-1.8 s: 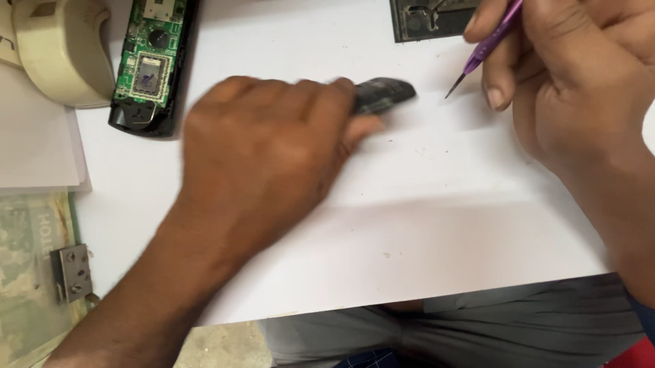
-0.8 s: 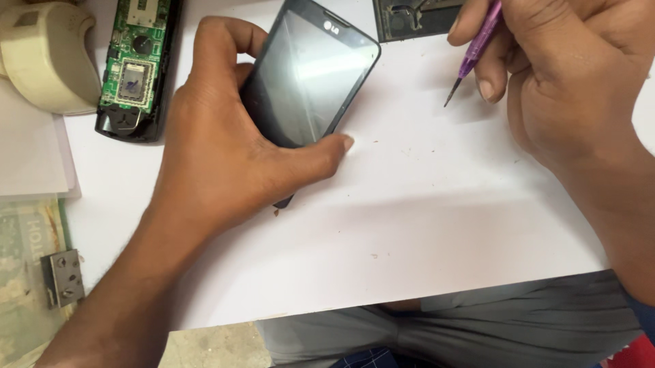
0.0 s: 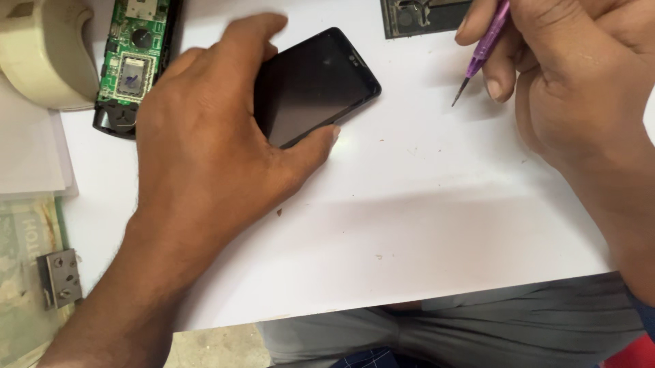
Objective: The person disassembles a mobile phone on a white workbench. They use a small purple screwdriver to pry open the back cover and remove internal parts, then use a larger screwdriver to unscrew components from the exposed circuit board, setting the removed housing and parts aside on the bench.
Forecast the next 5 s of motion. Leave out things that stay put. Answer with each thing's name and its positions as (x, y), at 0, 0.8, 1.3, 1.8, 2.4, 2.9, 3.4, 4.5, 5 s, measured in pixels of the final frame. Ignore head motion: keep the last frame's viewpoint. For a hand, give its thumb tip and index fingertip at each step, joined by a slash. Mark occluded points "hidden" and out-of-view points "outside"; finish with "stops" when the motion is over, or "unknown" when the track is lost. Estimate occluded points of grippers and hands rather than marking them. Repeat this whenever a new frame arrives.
black LG smartphone with teal circuit board: (295, 94) (316, 76) (279, 76) (283, 72) (309, 88) (311, 89) (312, 92) (322, 93) (319, 78)
black plastic phone housing frame: hidden hidden (284, 76) (296, 72) (315, 88) (317, 89) (318, 91) (328, 93) (325, 78)
small purple screwdriver: (487, 43) (487, 40) outside outside outside outside outside outside outside
left hand: (324, 130)/(280, 22) (341, 107)/(284, 31) (245, 13)/(298, 38) (260, 59)/(304, 49) (295, 98)/(304, 53) (301, 99)/(305, 56) (305, 104)/(307, 58) (313, 109)/(304, 52) (326, 107)/(285, 3)
right hand: outside/(482, 40) outside/(482, 38) outside/(537, 23) outside outside outside outside outside (372, 118)/(379, 11)

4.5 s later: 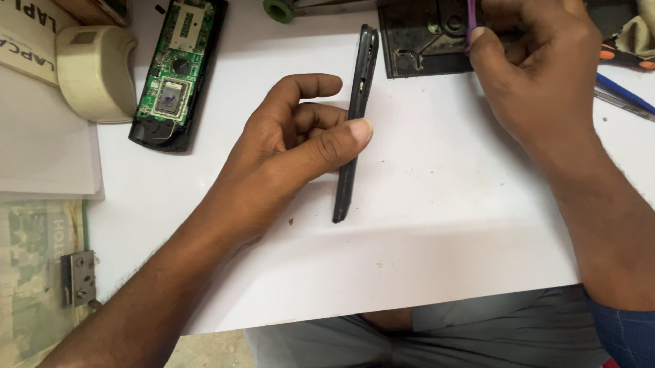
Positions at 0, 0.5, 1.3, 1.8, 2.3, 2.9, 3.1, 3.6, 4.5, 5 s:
black LG smartphone with teal circuit board: (354, 121) (354, 110) (374, 88) (374, 95) (374, 94) (373, 95) (370, 96) (368, 94) (379, 124) (373, 133)
black plastic phone housing frame: (358, 121) (358, 109) (375, 80) (374, 91) (372, 91) (373, 92) (370, 93) (371, 88) (379, 122) (376, 126)
small purple screwdriver: (472, 18) outside stops
left hand: (355, 132)/(335, 88) (366, 130)/(325, 52) (311, 76)/outside (314, 84)/(318, 15) (331, 103)/(316, 17) (341, 109)/(321, 18) (346, 120)/(319, 22) (362, 93)/(321, 4) (345, 162)/(330, 71) (339, 178)/(319, 50)
right hand: (495, 38)/(487, 19) (392, 142)/(398, 63) (381, 153)/(382, 51) (376, 157)/(389, 59) (371, 154)/(383, 61) (371, 155)/(392, 67) (367, 157)/(392, 66) (379, 152)/(386, 61) (401, 171)/(383, 89) (401, 176)/(384, 91)

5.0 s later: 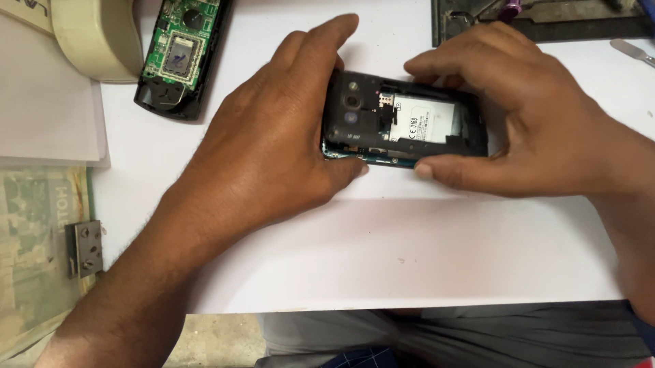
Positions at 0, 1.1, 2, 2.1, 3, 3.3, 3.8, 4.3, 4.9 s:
black LG smartphone with teal circuit board: (399, 123) (399, 127) (398, 128) (398, 128) (398, 128) (398, 128) (398, 128) (402, 124) (408, 144)
black plastic phone housing frame: (403, 116) (513, 41) (469, 70) (463, 55) (358, 13) (356, 8) (361, 18) stops
left hand: (356, 172)/(345, 21) (358, 142)/(329, 11) (355, 52)/(364, 44) (336, 47)/(345, 47) (276, 3)/outside (281, 20)/outside (305, 51)/(301, 16) (324, 106)/(343, 54) (355, 128)/(350, 106)
right hand: (427, 175)/(417, 74) (591, 40)/(497, 33) (568, 10)/(454, 74) (611, 0)/(476, 38) (472, 55)/(504, 5) (492, 42)/(512, 16) (491, 33)/(499, 23) (493, 36)/(495, 32) (484, 42)/(483, 42)

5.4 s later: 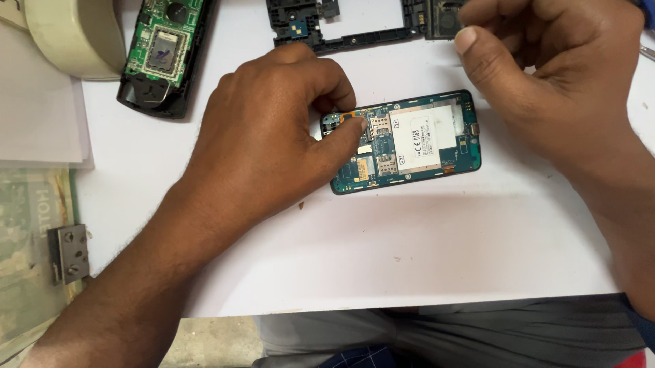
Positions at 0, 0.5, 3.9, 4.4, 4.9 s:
black LG smartphone with teal circuit board: (401, 142) (402, 142) (294, 119) (331, 135) (402, 150)
left hand: (350, 124)/(337, 115) (363, 124)/(347, 101) unknown

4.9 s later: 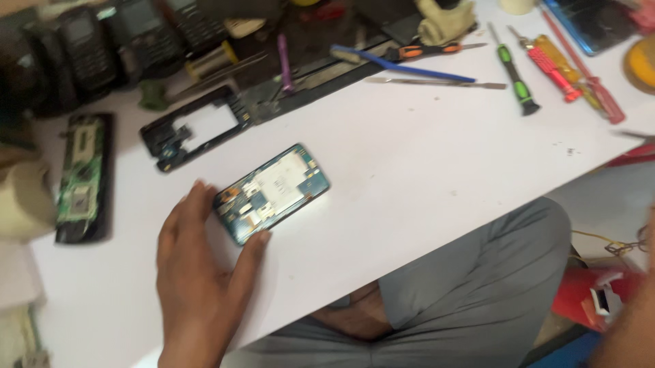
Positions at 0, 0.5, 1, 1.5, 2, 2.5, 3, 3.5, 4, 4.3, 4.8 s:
black LG smartphone with teal circuit board: (271, 193) (280, 188) (283, 186) (291, 185) stops
long metal soldering iron: hidden (457, 142) (459, 159) (492, 181) (513, 190) (515, 189) (504, 187) (499, 186) (494, 188) stops
left hand: (261, 237)/(199, 187) (271, 223)/(205, 140) (274, 217)/(228, 147) (296, 219)/(250, 143) (296, 216)/(247, 147) stops

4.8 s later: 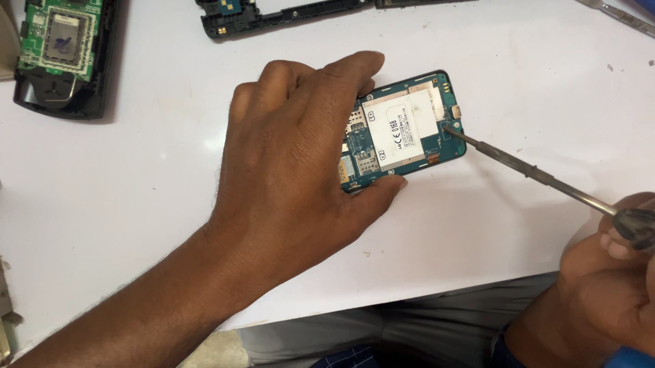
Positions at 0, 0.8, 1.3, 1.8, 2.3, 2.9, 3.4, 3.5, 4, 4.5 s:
black LG smartphone with teal circuit board: (385, 133) (387, 134) (369, 134) (368, 137) (371, 138) (385, 137) stops
long metal soldering iron: (613, 213) (630, 194) (595, 161) (599, 163) (603, 166) (620, 167) (635, 172) (632, 172) (641, 149) (616, 167)
green spool of solder wire: outside outside outside outside outside outside outside outside (347, 33) (357, 69)
left hand: (389, 185)/(374, 63) (381, 195)/(356, 63) (317, 247)/(280, 106) (308, 247)/(275, 116) (328, 245)/(279, 91) (335, 63)/(297, 17) outside outside (362, 74)/(353, 10) (350, 92)/(373, 34)
right hand: (649, 236)/(610, 233) (647, 236)/(620, 237) (607, 205)/(582, 214) unknown

